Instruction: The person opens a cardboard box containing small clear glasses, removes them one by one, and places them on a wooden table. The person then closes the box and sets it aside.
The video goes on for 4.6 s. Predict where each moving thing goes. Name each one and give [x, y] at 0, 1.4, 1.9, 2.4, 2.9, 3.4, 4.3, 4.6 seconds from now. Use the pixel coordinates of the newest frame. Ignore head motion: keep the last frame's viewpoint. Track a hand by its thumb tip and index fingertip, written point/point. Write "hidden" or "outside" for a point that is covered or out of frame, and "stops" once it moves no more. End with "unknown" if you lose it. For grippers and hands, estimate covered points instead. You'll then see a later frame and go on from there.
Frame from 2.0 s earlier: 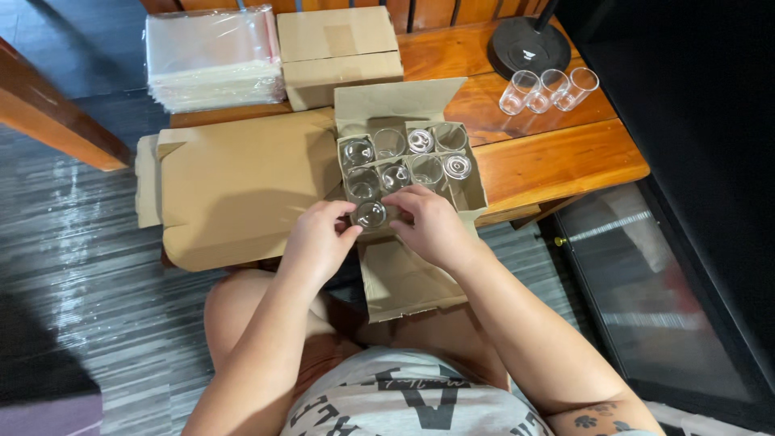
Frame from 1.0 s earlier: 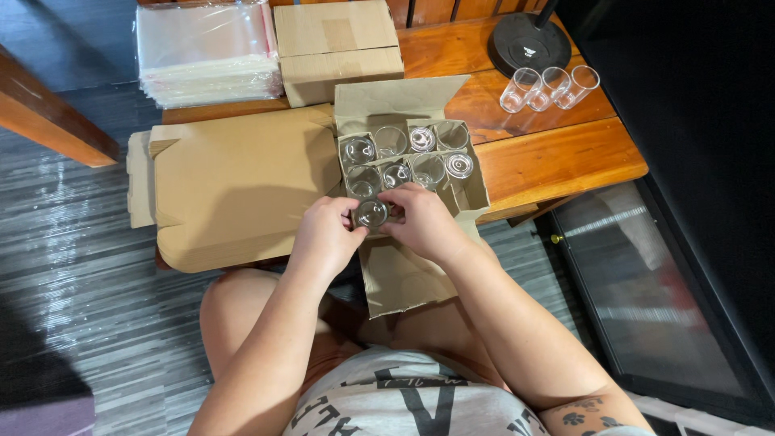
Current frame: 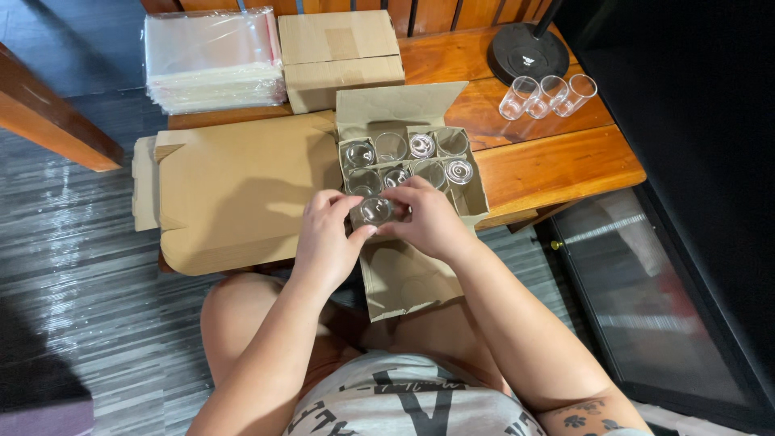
small clear glass: [374, 212] [507, 126] [503, 104] [500, 98] [498, 95] [490, 100] stops
left hand: [369, 229]/[358, 200] [534, 140]/[503, 112] [523, 115]/[499, 92] [518, 108]/[496, 86] [512, 104]/[492, 82] [511, 120]/[496, 101] [444, 192]/[439, 167] [449, 193]/[442, 167]
right hand: [381, 232]/[384, 198] [500, 150]/[535, 126] [503, 119]/[514, 105] [500, 112]/[510, 106] [496, 110]/[505, 105] [497, 139]/[503, 128] [454, 193]/[467, 161] [453, 193]/[465, 162]

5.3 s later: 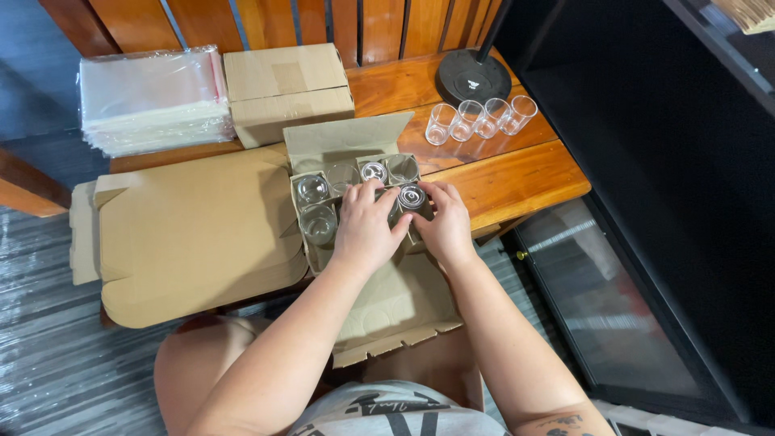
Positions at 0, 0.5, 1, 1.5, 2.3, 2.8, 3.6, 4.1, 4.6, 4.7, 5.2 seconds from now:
small clear glass: [411, 199] [411, 199] [411, 199] [411, 199] [411, 198] [412, 198] [416, 197] [459, 194] [509, 175] [516, 172] [522, 159]
left hand: [407, 218]/[396, 192] [408, 218]/[397, 191] [407, 219]/[397, 192] [407, 220]/[397, 190] [407, 220]/[397, 190] [407, 219]/[397, 191] [400, 200]/[400, 190] [451, 197]/[452, 178] [517, 178]/[512, 193] [523, 180]/[513, 184] [528, 170]/[513, 147]
right hand: [412, 218]/[420, 185] [410, 218]/[420, 186] [411, 219]/[420, 186] [411, 219]/[420, 186] [411, 219]/[419, 186] [411, 219]/[420, 185] [409, 216]/[424, 188] [447, 211]/[473, 188] [500, 193]/[538, 163] [506, 191]/[541, 162] [514, 171]/[539, 154]

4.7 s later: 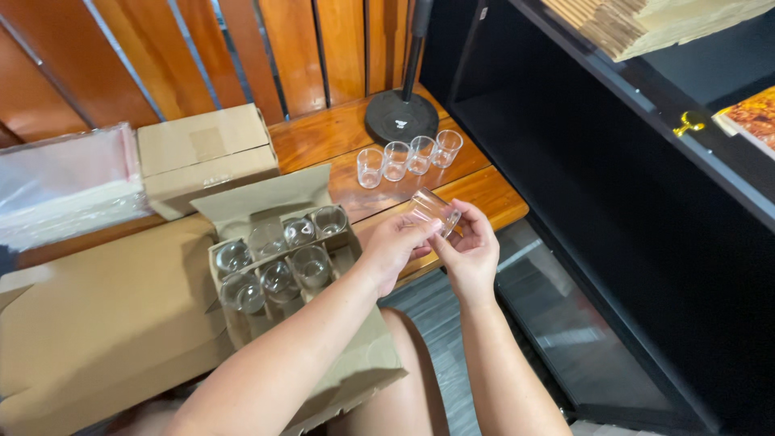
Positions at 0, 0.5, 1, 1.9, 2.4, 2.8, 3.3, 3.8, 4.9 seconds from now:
small clear glass: [434, 213] [450, 192] [460, 171] stops
left hand: [438, 221]/[434, 225] [456, 203]/[440, 182] [464, 183]/[446, 167] [469, 198]/[457, 183] [307, 220]/[301, 197] [298, 280]/[288, 259] [307, 281]/[288, 254] stops
right hand: [424, 234]/[454, 201] [443, 206]/[464, 186] [453, 184]/[470, 166] [460, 187]/[482, 175] [426, 218]/[433, 209] [319, 282]/[322, 243] stops

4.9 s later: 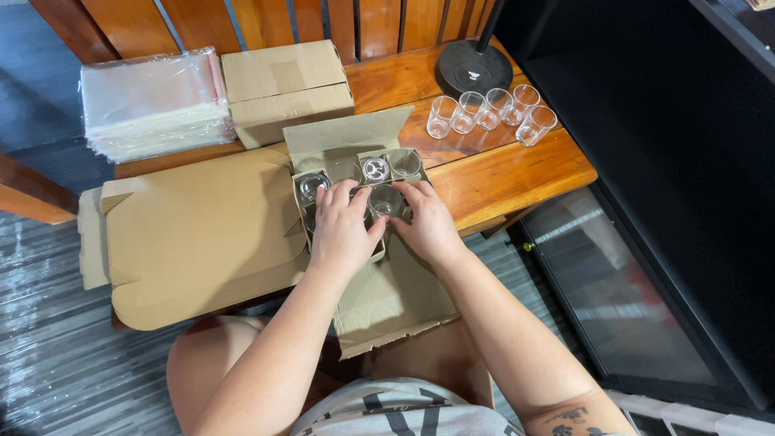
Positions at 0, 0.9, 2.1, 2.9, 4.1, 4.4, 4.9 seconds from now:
small clear glass: [385, 201] [386, 202] [387, 203] [452, 165] [512, 131] stops
left hand: [383, 221]/[367, 192] [383, 221]/[367, 193] [383, 222]/[370, 193] [455, 187]/[448, 145] [513, 148]/[497, 130] [514, 145]/[494, 126] [519, 146]/[501, 130]
right hand: [392, 223]/[395, 187] [390, 223]/[395, 187] [388, 223]/[393, 187] [444, 187]/[468, 147] [509, 138]/[536, 120] [509, 138]/[534, 120] [512, 144]/[529, 129]

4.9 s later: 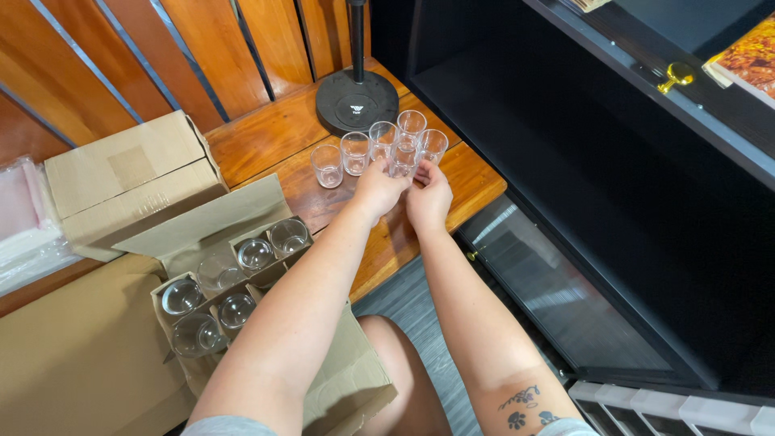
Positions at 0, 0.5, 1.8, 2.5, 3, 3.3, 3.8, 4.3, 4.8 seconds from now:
small clear glass: [237, 311] [237, 311] [236, 311] [239, 309] [238, 309] [238, 310] [237, 310] [232, 307] [263, 271]
left hand: [413, 179]/[394, 163] [363, 195]/[347, 171] [226, 329]/[210, 307] [224, 323]/[216, 306] [223, 324]/[215, 306] [223, 324]/[215, 306] [224, 325]/[214, 307] [207, 324]/[209, 302] [240, 284]/[257, 264]
right hand: [405, 180]/[419, 159] [391, 198]/[403, 186] [247, 333]/[233, 298] [245, 334]/[233, 297] [245, 336]/[233, 298] [242, 336]/[233, 297] [243, 338]/[232, 298] [229, 341]/[222, 296] [252, 307]/[268, 255]

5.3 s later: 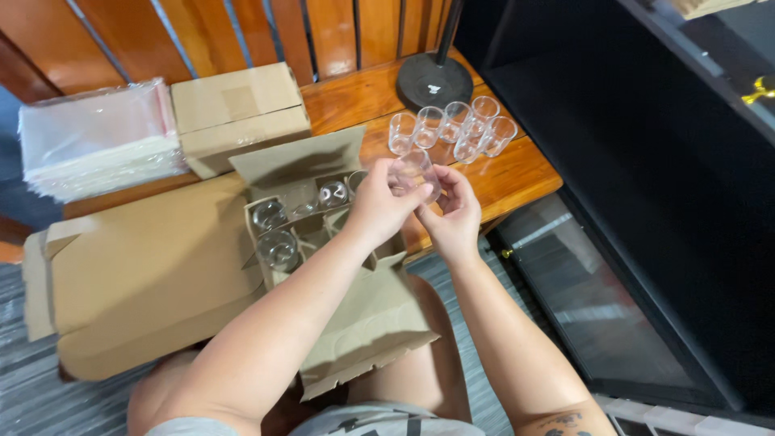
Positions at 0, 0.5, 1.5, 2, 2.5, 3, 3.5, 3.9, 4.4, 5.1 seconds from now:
small clear glass: [413, 177] [446, 152] stops
left hand: [430, 190]/[402, 165] [455, 168]/[436, 143] [455, 156]/[432, 141] [453, 167]/[429, 150] [236, 214]/[224, 197] [269, 275]/[248, 247] [271, 272]/[258, 241] stops
right hand: [409, 199]/[436, 167] [442, 171]/[462, 152] [447, 157]/[457, 150] [445, 169]/[460, 159] [413, 175]/[423, 168] [298, 261]/[295, 225] [291, 271]/[288, 231] stops

